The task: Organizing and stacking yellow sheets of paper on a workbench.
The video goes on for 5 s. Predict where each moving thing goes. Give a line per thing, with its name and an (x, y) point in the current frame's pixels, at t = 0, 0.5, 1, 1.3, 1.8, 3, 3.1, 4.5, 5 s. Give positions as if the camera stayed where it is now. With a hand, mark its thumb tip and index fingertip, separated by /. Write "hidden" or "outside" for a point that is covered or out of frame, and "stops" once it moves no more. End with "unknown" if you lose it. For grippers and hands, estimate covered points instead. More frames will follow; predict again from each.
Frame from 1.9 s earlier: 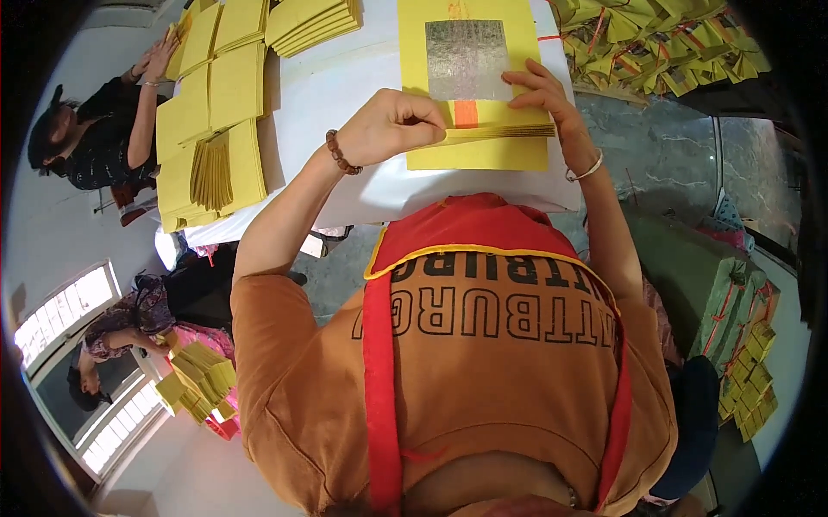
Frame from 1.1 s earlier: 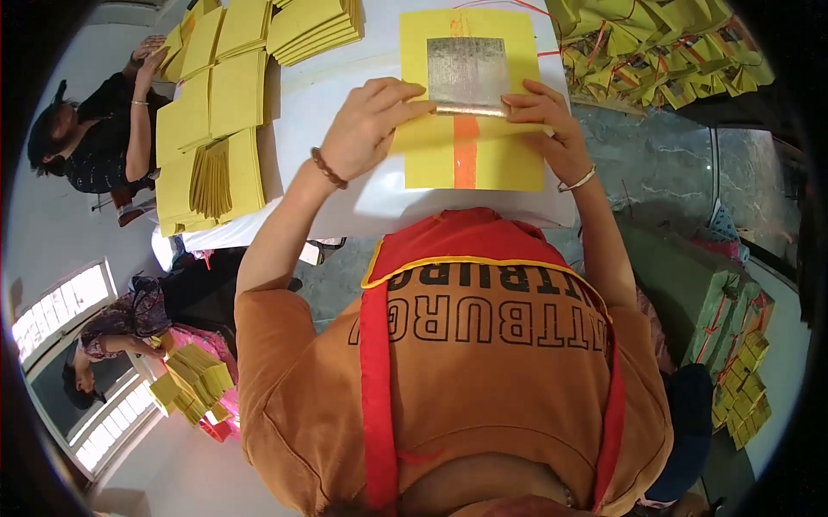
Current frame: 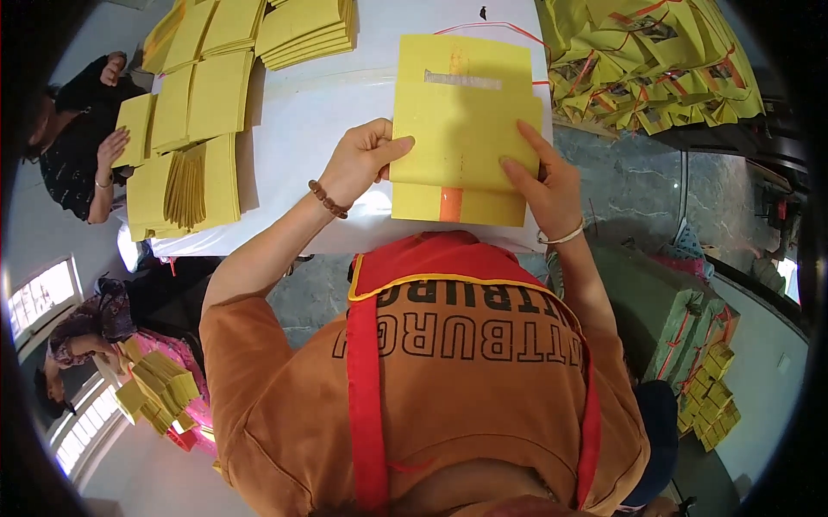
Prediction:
batch of yellow foil-printed sheets: (466, 137) (464, 138) (468, 142) (468, 143) (463, 141) outside outside (310, 23) (299, 18)
left hand: (411, 140)/(401, 157) (412, 139)/(395, 127) (473, 156)/(484, 120) (477, 172)/(488, 133) (445, 151)/(456, 114) (313, 33)/outside (304, 28)/outside (330, 42)/(316, 20) (322, 30)/(313, 16)
right hand: (507, 161)/(518, 124) (509, 153)/(516, 127) (511, 154)/(518, 126) (511, 160)/(517, 133) (448, 212)/(452, 159) (537, 142)/(545, 89) (523, 145)/(534, 93) (481, 160)/(483, 124) (496, 185)/(494, 161)

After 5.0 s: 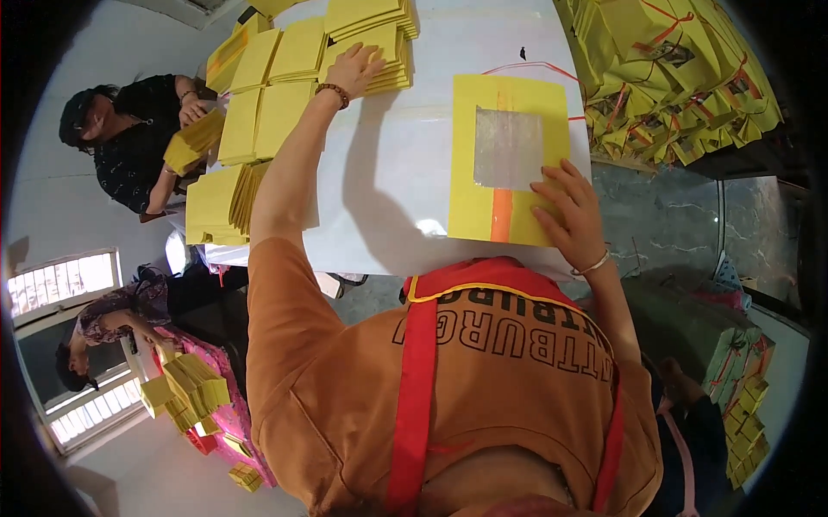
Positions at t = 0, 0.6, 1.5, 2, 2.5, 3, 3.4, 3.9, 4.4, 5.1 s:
batch of yellow foil-printed sheets: (508, 153) (507, 153) (506, 150) (508, 166) (508, 186) (510, 161) stops
left hand: (383, 66)/(374, 52) (483, 223)/(488, 205) (475, 197)/(473, 199) (457, 190)/(478, 165) (459, 211)/(463, 200) (466, 156)/(469, 165) (469, 151)/(468, 168) (468, 156)/(457, 174) (520, 176)/(523, 135) (508, 184)/(520, 145)
right hand: (541, 210)/(538, 188) (556, 196)/(542, 191) (562, 196)/(545, 184) (545, 201)/(546, 187) (550, 232)/(548, 219) (549, 180)/(556, 150) (546, 176)/(552, 148) (546, 173)/(552, 148) (547, 172)/(553, 147) (498, 189)/(514, 140)

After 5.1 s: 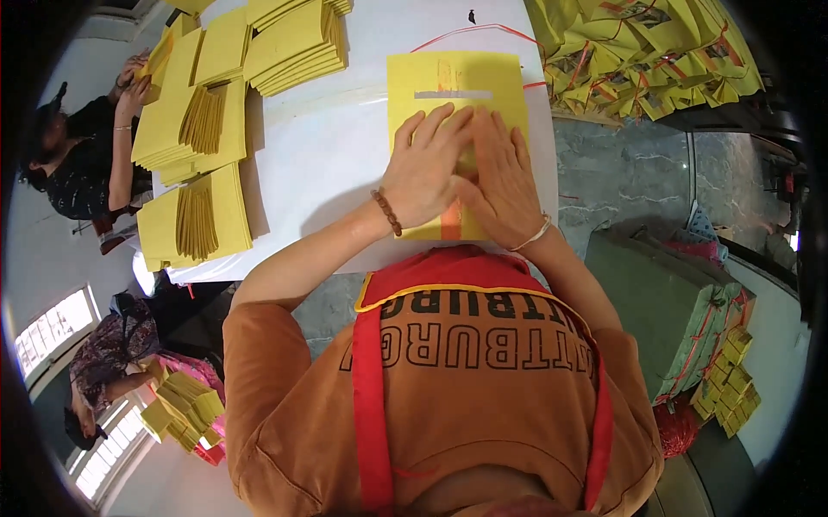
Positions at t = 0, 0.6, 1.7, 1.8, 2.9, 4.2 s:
batch of yellow foil-printed sheets: (458, 149) (458, 149) (297, 21) (287, 21) (296, 44) (290, 37)
left hand: (461, 172)/(471, 128) (466, 201)/(465, 123) (278, 55)/(292, 15) (270, 50)/(283, 12) (320, 61)/(299, 38) (302, 63)/(291, 46)
right hand: (449, 184)/(464, 126) (458, 181)/(467, 129) (506, 179)/(511, 117) (491, 188)/(499, 124) (469, 190)/(468, 151) (459, 190)/(460, 152)

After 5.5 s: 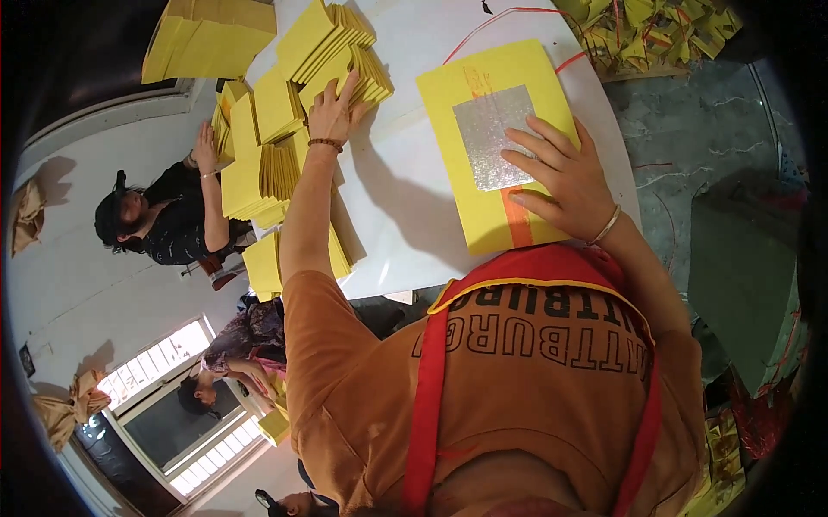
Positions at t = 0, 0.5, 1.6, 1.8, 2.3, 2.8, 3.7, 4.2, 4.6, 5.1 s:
left hand: (362, 103)/(355, 72) (358, 107)/(361, 71) (359, 108)/(362, 77) (354, 105)/(359, 76) (361, 110)/(358, 74) (426, 131)/(414, 103) (508, 227)/(509, 218) (499, 210)/(498, 207) (494, 199)/(497, 200) (493, 200)/(498, 199)

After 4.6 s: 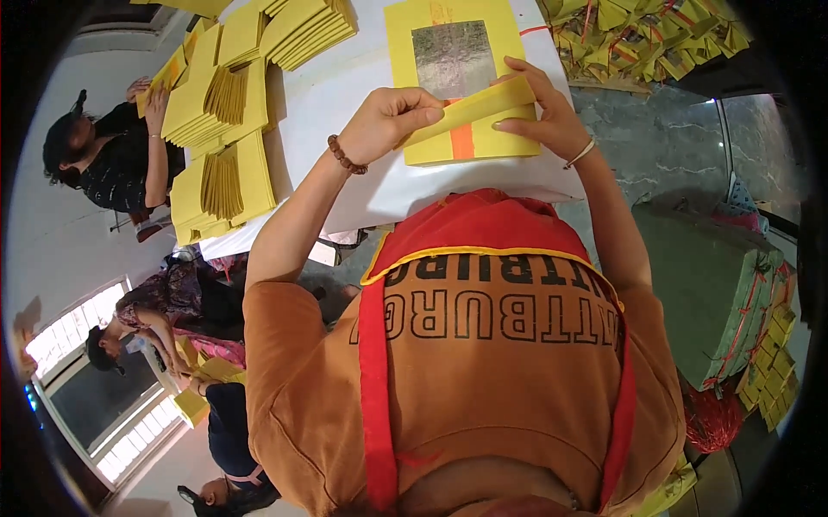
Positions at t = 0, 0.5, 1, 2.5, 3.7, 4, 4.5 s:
batch of yellow foil-printed sheets: (455, 71) (457, 75) (458, 74) (461, 110) (461, 78) stops
left hand: (439, 112)/(441, 120) (438, 115)/(442, 121) (438, 117)/(447, 122) (414, 148)/(420, 125) (410, 83)/(402, 86) (465, 109)/(471, 62) (482, 123)/(485, 77)
right hand: (503, 124)/(496, 84) (502, 115)/(494, 88) (506, 117)/(500, 78) (518, 143)/(515, 127) (512, 97)/(511, 72) (511, 97)/(513, 72) (486, 116)/(488, 69)

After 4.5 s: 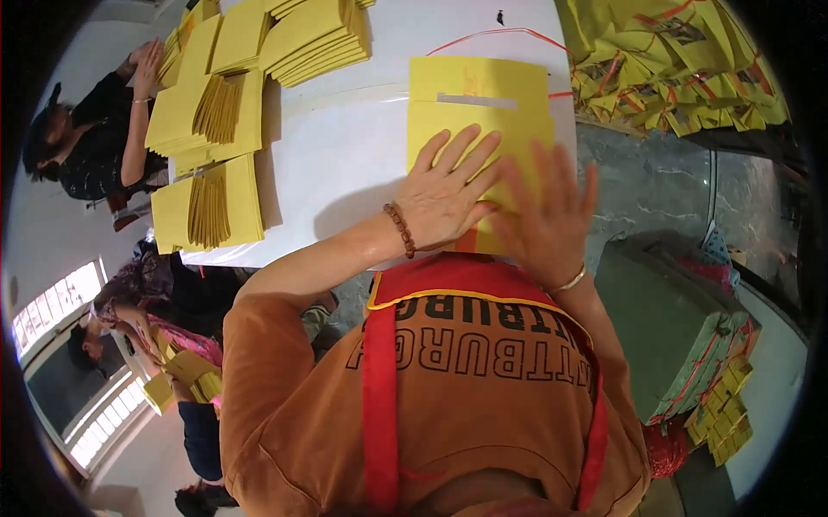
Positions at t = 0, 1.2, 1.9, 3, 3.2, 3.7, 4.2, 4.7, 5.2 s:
batch of yellow foil-printed sheets: (479, 156) (477, 158) (315, 26) (331, 36) (336, 33) (373, 73) (357, 55) (355, 67) (377, 70)
stack of folded yellow paper: (314, 48) (314, 48) (319, 42) (336, 45) (340, 40) (357, 50) (348, 40) (337, 39) (359, 48)
left hand: (488, 205)/(503, 158) (470, 192)/(494, 153) (308, 46)/(317, 23) (313, 63)/(303, 74) (313, 59)/(308, 72) (353, 90)/(300, 59) (341, 72)/(307, 55) (324, 75)/(277, 31) (360, 88)/(324, 44)
right hand: (496, 211)/(512, 167) (556, 176)/(533, 128) outside/(387, 1) (345, 29)/(361, 35) (351, 25)/(377, 24) (401, 61)/outside (376, 41)/(365, 9) (397, 46)/(375, 4) (388, 57)/(352, 8)

